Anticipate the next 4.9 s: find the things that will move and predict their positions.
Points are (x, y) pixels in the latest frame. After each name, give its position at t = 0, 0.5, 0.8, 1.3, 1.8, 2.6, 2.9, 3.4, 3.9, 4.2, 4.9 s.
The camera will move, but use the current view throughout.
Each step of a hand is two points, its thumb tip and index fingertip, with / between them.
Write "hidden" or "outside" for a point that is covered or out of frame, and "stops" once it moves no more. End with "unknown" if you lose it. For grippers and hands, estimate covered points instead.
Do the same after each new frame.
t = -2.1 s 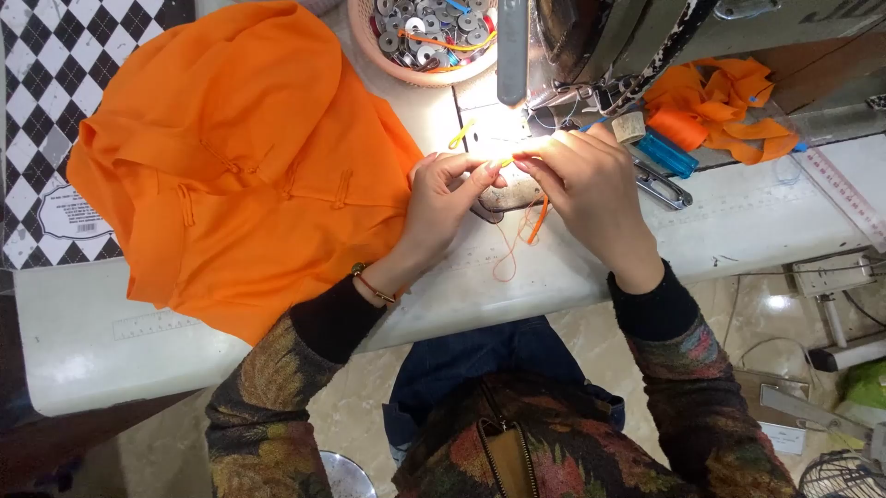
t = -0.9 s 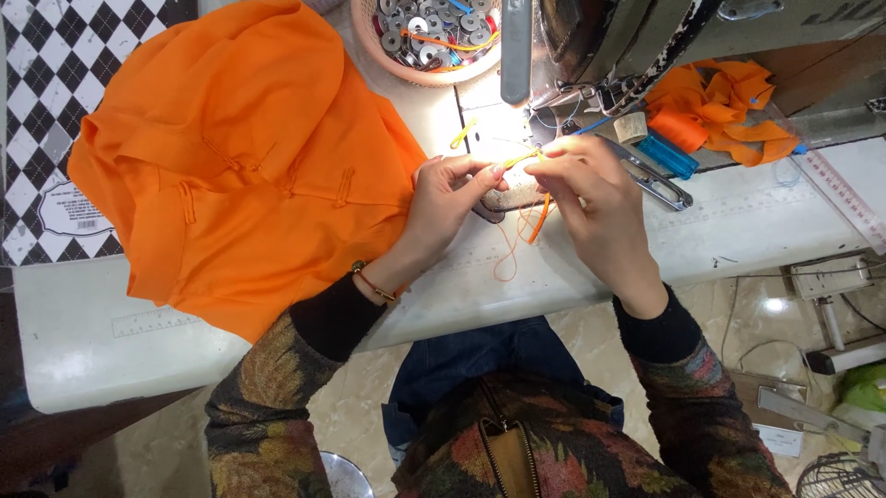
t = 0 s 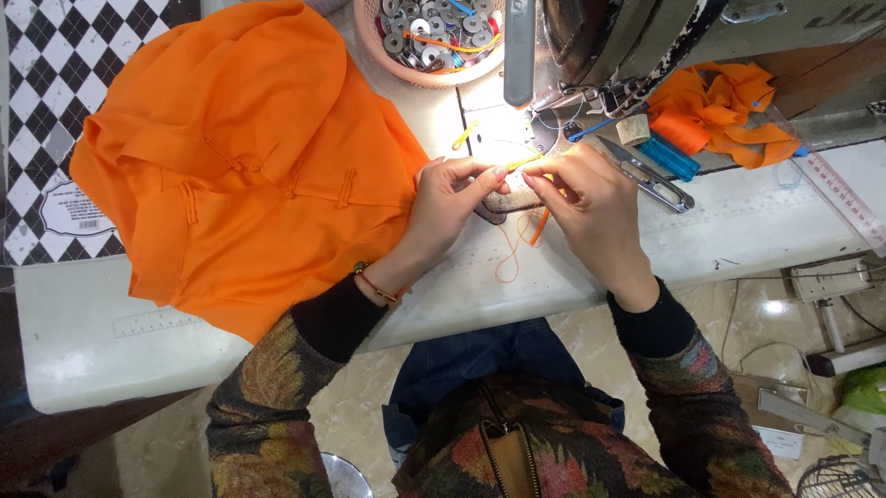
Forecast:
folded orange fabric strip: (516, 163) (514, 165) (514, 165) (513, 166) (516, 165) (514, 164) (513, 165) (496, 152) (479, 139) (477, 136) (471, 123)
needle with orange thread: (511, 252) (511, 253) (511, 252) (510, 252) (511, 253) (512, 253) (510, 253) (510, 257) (512, 253) (512, 255) (527, 202)
left hand: (503, 166)/(513, 177) (505, 167)/(515, 182) (504, 166)/(514, 178) (506, 166)/(515, 183) (506, 166)/(515, 183) (505, 168)/(511, 179) (508, 168)/(512, 174) (504, 176)/(508, 171) (472, 142)/(484, 145) (472, 145)/(481, 141) (458, 132)/(472, 140)
right hand: (531, 176)/(527, 171) (528, 171)/(526, 169) (528, 172)/(525, 169) (526, 169)/(524, 168) (524, 169)/(526, 169) (523, 165)/(533, 158) (522, 164)/(525, 159) (491, 187)/(488, 192) (522, 174)/(522, 167) (489, 186)/(524, 201) (574, 216)/(586, 222)

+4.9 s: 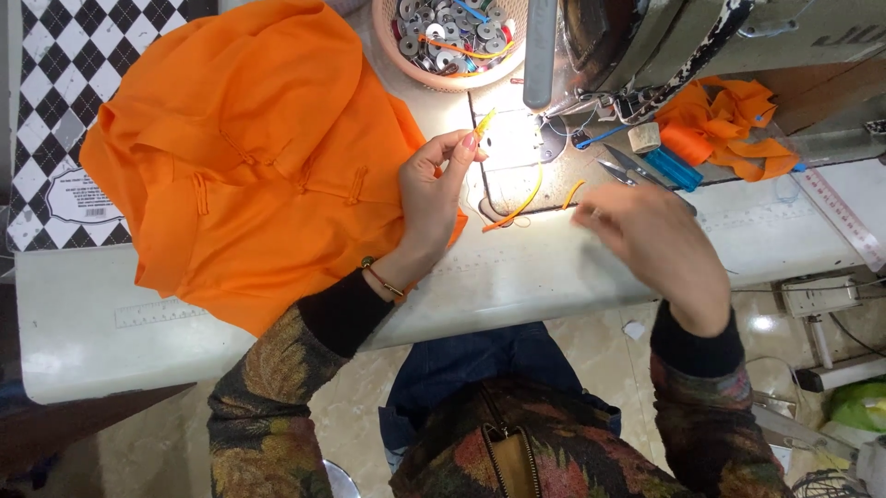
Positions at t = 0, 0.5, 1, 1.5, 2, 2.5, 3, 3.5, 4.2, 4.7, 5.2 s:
folded orange fabric strip: (482, 127) (480, 125) (481, 127) (487, 134) (488, 135) (489, 134) (491, 137) (487, 135) (482, 128) (482, 131) (492, 147)
needle with orange thread: (533, 208) (523, 236) (509, 277) (509, 232) (518, 225) (534, 218) (516, 226) (496, 232) (546, 241) (612, 260) (595, 255)
left hand: (470, 136)/(482, 144) (469, 140)/(479, 137) (468, 136)/(480, 138) (480, 140)/(490, 146) (480, 144)/(489, 147) (481, 141)/(490, 151) (481, 144)/(491, 153) (477, 142)/(488, 146) (470, 136)/(481, 142) (471, 137)/(484, 148) (489, 151)/(501, 146)
right hand: (579, 222)/(590, 229) (483, 184)/(480, 169) (534, 352)/(528, 367) (507, 171)/(540, 187) (560, 167)/(560, 164) (656, 117)/(690, 100) (543, 193)/(532, 195) (475, 196)/(470, 200) (588, 318)/(581, 318) (665, 273)/(643, 249) (634, 198)/(611, 159)

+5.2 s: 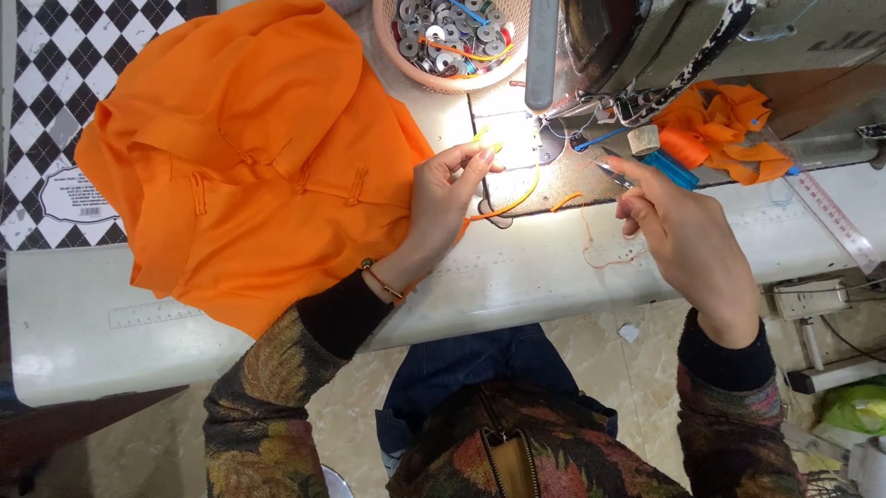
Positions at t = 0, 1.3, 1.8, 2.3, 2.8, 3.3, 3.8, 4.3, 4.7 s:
folded orange fabric strip: (493, 148) (507, 160) (511, 162) (512, 163) (512, 163) (512, 163) (517, 165) (522, 163) (524, 163)
needle with orange thread: (595, 256) (555, 223) (554, 225) (554, 226) (557, 227) (563, 234) (573, 244) (582, 252) (582, 251)
left hand: (490, 152)/(502, 147) (509, 166)/(511, 165) (506, 165)/(514, 172) (508, 166)/(515, 173) (508, 167)/(515, 174) (517, 169)/(524, 177) stops
right hand: (634, 200)/(610, 161) (548, 168)/(546, 170) (544, 162)/(544, 165) (542, 165)/(544, 168) (542, 164)/(544, 168) (537, 160)/(540, 166) (537, 160)/(537, 163) stops

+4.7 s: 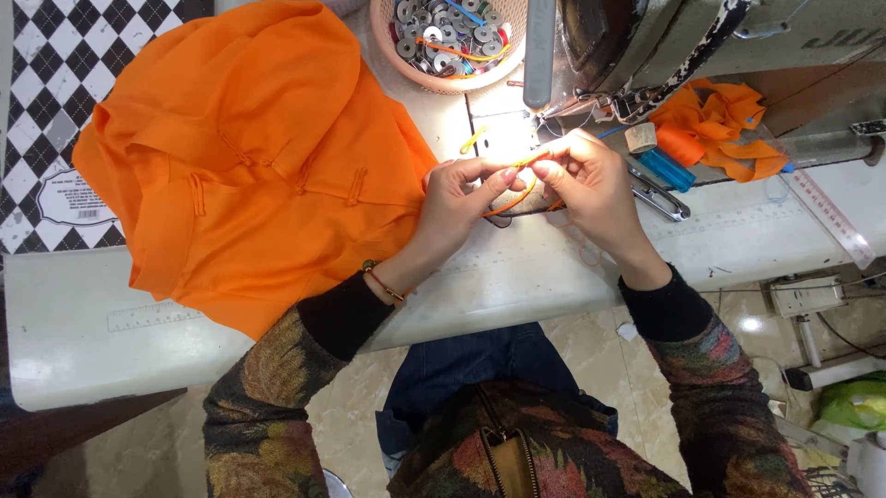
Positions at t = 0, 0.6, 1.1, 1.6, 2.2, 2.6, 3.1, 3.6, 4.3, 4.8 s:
folded orange fabric strip: (523, 162) (521, 163) hidden hidden (489, 138) (484, 125) (482, 123) (486, 135) stops
needle with orange thread: (581, 249) (551, 221) hidden hidden (517, 194) (529, 242) (519, 225) (510, 236) (547, 248) (538, 245)
left hand: (516, 172)/(522, 174) (514, 171)/(520, 170) (520, 173)/(520, 177) (514, 178)/(512, 180) (486, 147)/(486, 143) (478, 140)/(479, 138) (475, 139)/(479, 135) (481, 144)/(485, 141) (477, 142)/(481, 137) (485, 146)/(489, 141)
right hand: (537, 162)/(536, 157) (540, 172)/(544, 160) (503, 163)/(510, 171) (498, 178)/(509, 190) (540, 188)/(540, 173) (558, 343)/(570, 347) (527, 197)/(522, 180) (500, 223)/(489, 221) (504, 195)/(498, 179) (473, 180)/(467, 179)

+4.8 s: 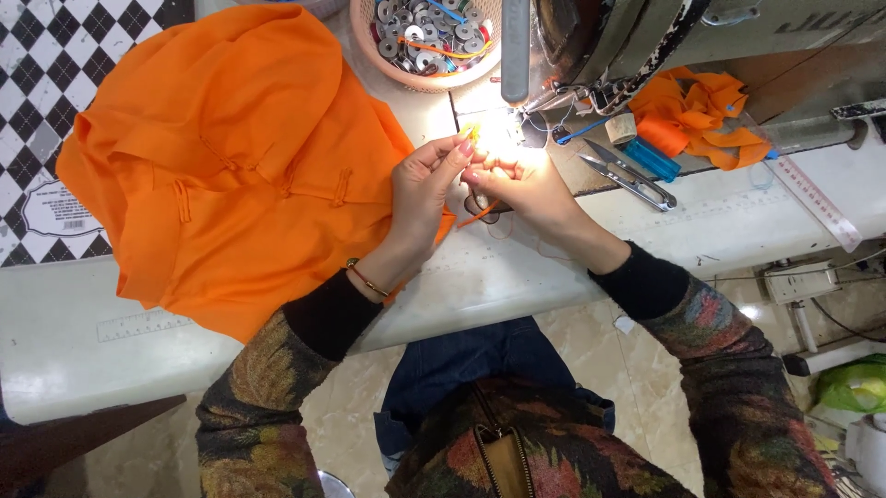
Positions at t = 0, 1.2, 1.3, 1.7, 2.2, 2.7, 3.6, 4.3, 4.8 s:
folded orange fabric strip: (471, 134) (486, 149) (491, 153) (506, 167) stops
needle with orange thread: (526, 241) (495, 274) stops
left hand: (469, 144)/(474, 138) (481, 149)/(492, 157) (487, 153)/(495, 162) (497, 165)/(505, 184) (497, 163)/(509, 169) (500, 173)/(496, 163) (494, 169)/(491, 168) (515, 186)/(506, 158) (507, 178)/(509, 166)
right hand: (459, 178)/(454, 177) (508, 212)/(505, 195) (518, 179)/(520, 151) (521, 164)/(523, 164) (525, 162)/(528, 162) (526, 162)/(525, 162) (527, 163)/(526, 164) (533, 161)/(531, 157) (520, 166)/(519, 160)

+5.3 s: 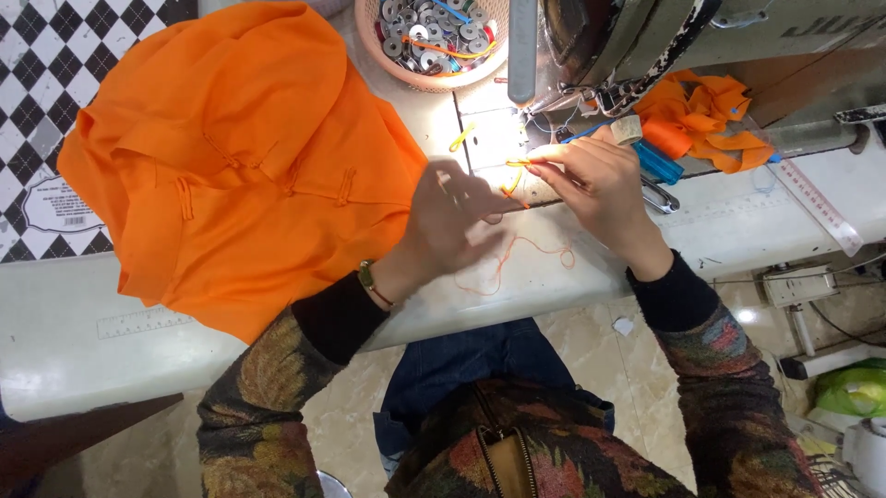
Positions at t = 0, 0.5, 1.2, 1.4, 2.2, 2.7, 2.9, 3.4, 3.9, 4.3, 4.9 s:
folded orange fabric strip: (519, 163) (517, 167) (517, 171) (517, 171) (512, 189) (520, 182) (521, 178) (520, 182) (510, 192) (509, 195) (515, 174)
left hand: (508, 232)/(523, 197) (508, 178)/(514, 161) (510, 179)/(517, 170) (509, 178)/(515, 174) (509, 192)/(512, 191) (507, 196)/(509, 193) (508, 192)/(510, 190) (508, 193)/(511, 191) (507, 197)/(511, 195) (506, 201)/(509, 199) (498, 186)/(502, 189)
right hand: (531, 161)/(532, 161) (523, 166)/(523, 163) (525, 170)/(525, 167) (525, 173)/(526, 168) (519, 185)/(518, 184) (542, 175)/(539, 158) (560, 177)/(547, 171) (517, 189)/(513, 170) (521, 185)/(513, 187) (521, 186)/(508, 189) (544, 190)/(537, 181)

